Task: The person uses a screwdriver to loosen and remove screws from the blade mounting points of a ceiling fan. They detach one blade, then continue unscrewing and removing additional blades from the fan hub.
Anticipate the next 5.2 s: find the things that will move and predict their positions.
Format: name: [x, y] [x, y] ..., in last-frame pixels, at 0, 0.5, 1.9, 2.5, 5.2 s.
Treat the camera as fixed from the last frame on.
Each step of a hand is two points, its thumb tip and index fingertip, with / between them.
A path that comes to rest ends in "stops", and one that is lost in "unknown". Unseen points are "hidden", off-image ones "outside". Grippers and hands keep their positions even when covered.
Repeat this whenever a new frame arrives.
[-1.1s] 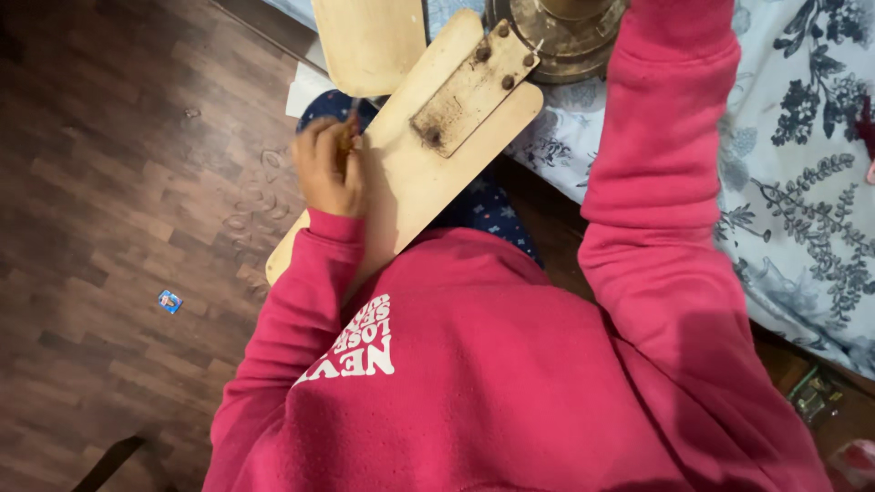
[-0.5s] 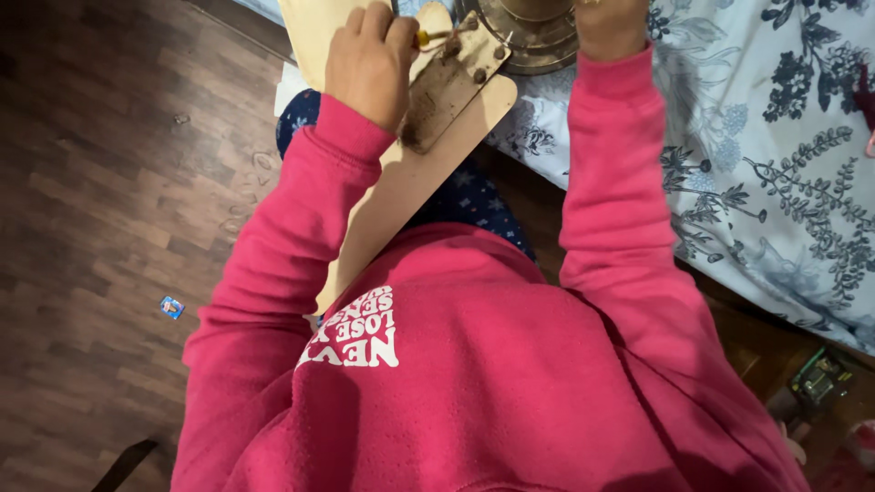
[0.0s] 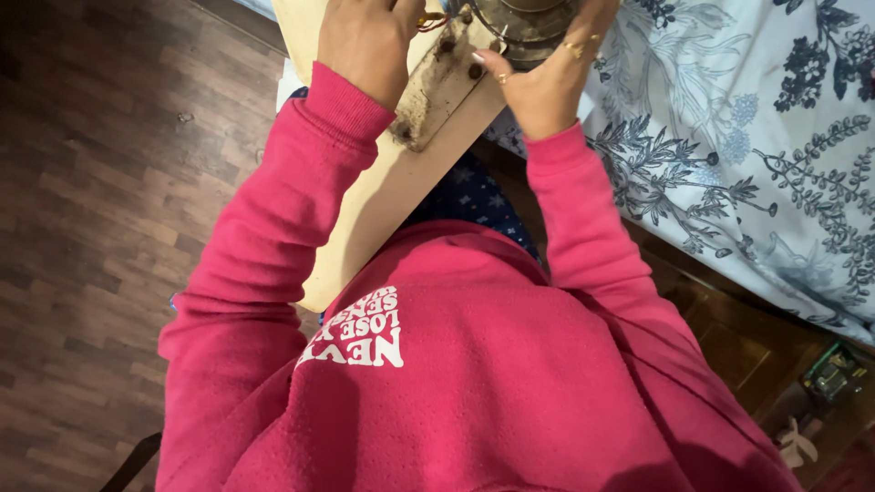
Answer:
yellow and red handled screwdriver: [428, 21] hidden hidden [465, 9] hidden
left hand: [403, 22]/[413, 7] [432, 16]/[434, 13] [424, 22]/[421, 27] [420, 23]/[418, 28] unknown
right hand: [487, 61]/outside [466, 51]/outside [474, 50]/outside stops

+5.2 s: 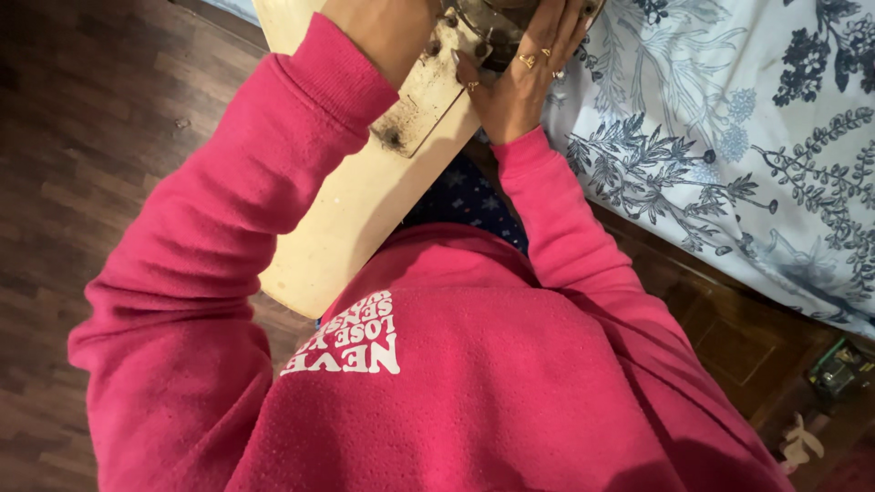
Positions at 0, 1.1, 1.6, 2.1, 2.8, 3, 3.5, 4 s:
yellow and red handled screwdriver: hidden hidden hidden hidden [441, 18] [438, 12] outside [445, 5]

